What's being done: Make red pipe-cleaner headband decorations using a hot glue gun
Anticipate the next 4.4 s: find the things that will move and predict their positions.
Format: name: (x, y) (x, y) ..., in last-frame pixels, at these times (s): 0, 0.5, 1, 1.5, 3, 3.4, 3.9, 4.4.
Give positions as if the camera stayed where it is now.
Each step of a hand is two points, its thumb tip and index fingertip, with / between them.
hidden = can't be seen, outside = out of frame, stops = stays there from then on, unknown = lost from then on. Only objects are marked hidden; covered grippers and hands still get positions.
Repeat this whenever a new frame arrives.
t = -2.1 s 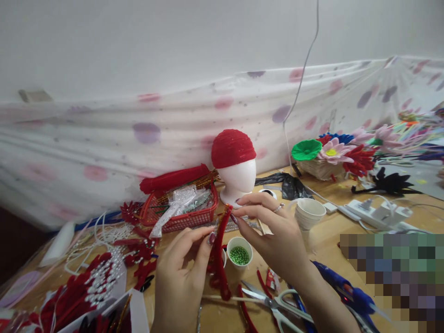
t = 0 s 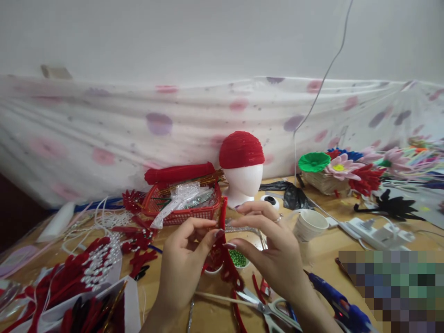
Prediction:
red pipe-cleaner band with gold-trimmed loops: (224, 248) (228, 247) (232, 248) (221, 247) (213, 262) (212, 265) stops
left hand: (219, 226)/(215, 227) (225, 235)/(223, 234) (230, 239)/(226, 238) (213, 225)/(208, 225) (205, 245)/(206, 243) (206, 221)/(210, 217) (205, 225)/(214, 223) (196, 224)/(205, 221)
right hand: (231, 235)/(232, 229) (233, 235)/(236, 241) (238, 244)/(238, 246) (253, 210)/(249, 213) (262, 203)/(259, 205) (241, 211)/(233, 213) (230, 219)/(213, 223) (224, 229)/(206, 223)

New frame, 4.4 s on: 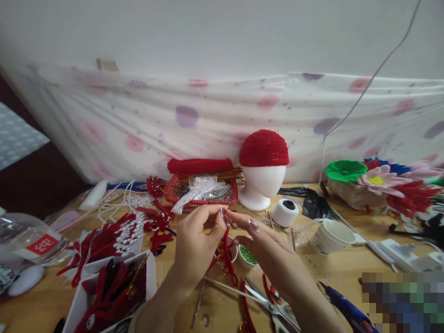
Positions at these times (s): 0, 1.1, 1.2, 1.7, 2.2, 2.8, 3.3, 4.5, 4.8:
left hand: (220, 213)/(228, 212) (211, 210)/(204, 226) (210, 206)/(201, 229) (232, 235)/(222, 233) (211, 219)/(218, 247) (243, 237)/(245, 248) (197, 214)/(207, 237) (214, 211)/(210, 206) (239, 229)/(232, 223)
right hand: (247, 222)/(228, 214) (270, 209)/(246, 210) (273, 207)/(247, 208) (306, 211)/(269, 216) (301, 214)/(289, 235) (284, 211)/(270, 234) (268, 214)/(249, 217) (251, 220)/(251, 207) (236, 231)/(229, 237)

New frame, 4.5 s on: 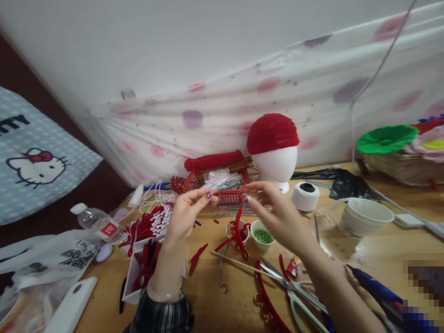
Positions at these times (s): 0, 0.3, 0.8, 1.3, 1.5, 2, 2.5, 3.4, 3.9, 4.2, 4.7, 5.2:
red pipe-cleaner band with gold-trimmed loops: (238, 231) (238, 231) (238, 231) (238, 231) (238, 231) (238, 231) (238, 231) (233, 234) (224, 219) (224, 229) (222, 228) (221, 219)
left hand: (214, 192)/(214, 190) (233, 204)/(231, 202) (232, 204)/(233, 198) (229, 204)/(232, 198) (234, 209)/(237, 204) (232, 210)/(233, 198) (232, 223)/(228, 229) (232, 218)/(233, 224) (222, 207)/(222, 214) (224, 213)/(223, 220) (223, 211)/(223, 220) (225, 203)/(222, 209)
right hand: (245, 197)/(247, 187) (232, 208)/(228, 213) (247, 201)/(235, 200) (249, 194)/(243, 203) (247, 200)/(249, 215) (247, 197)/(246, 210) (255, 186)/(272, 209) (266, 190)/(258, 187) (244, 187)/(247, 194) (233, 199)/(238, 203) (234, 207)/(236, 204) (244, 190)/(237, 199)

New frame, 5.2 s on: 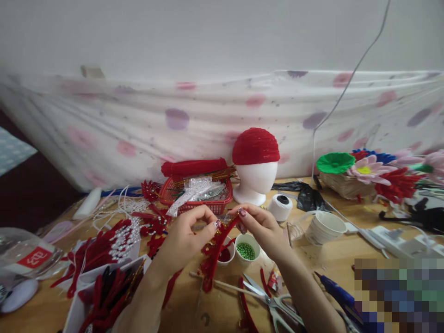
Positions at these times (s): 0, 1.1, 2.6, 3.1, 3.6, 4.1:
red pipe-cleaner band with gold-trimmed loops: (216, 246) (215, 232) (221, 236) (232, 237) (235, 235) (222, 228)
left hand: (216, 222)/(213, 229) (214, 217)/(223, 215) (222, 216)/(218, 213) (226, 219)/(217, 216) (226, 218)/(221, 213) (214, 205)/(213, 201)
right hand: (240, 209)/(229, 216) (243, 206)/(249, 227) unknown

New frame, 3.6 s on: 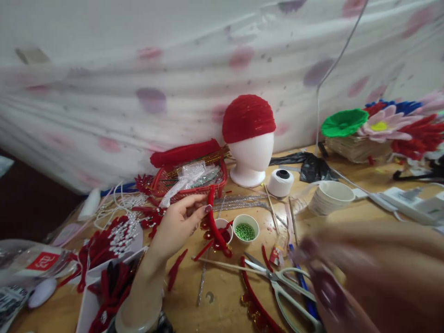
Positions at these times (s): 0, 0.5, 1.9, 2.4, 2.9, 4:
red pipe-cleaner band with gold-trimmed loops: (214, 227) (207, 218) (211, 209) (214, 209) (213, 210) (212, 221)
left hand: (212, 206)/(211, 199) (191, 195)/(195, 189) (173, 192)/(187, 200) (186, 203)/(193, 203) (183, 200)/(194, 208) (201, 220)/(201, 216)
right hand: (285, 242)/(270, 220) (213, 236)/(209, 204) (208, 218)/(214, 221) (211, 218)/(215, 224) (212, 224)/(214, 227) (214, 229)/(203, 228)

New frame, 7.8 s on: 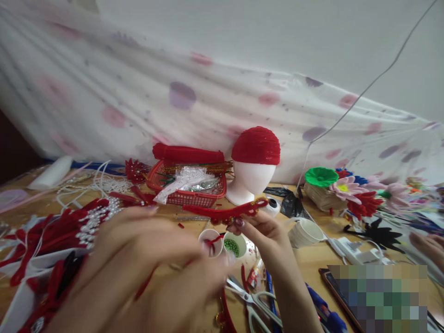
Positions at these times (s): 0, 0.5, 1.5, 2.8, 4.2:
red pipe-cleaner band with gold-trimmed loops: (226, 215) (231, 236) (224, 238) (220, 242) (219, 242)
right hand: (235, 223)/(230, 219) (224, 249)/(231, 260) (225, 246)/(237, 260) (228, 242)/(228, 253) (227, 243)/(231, 259)

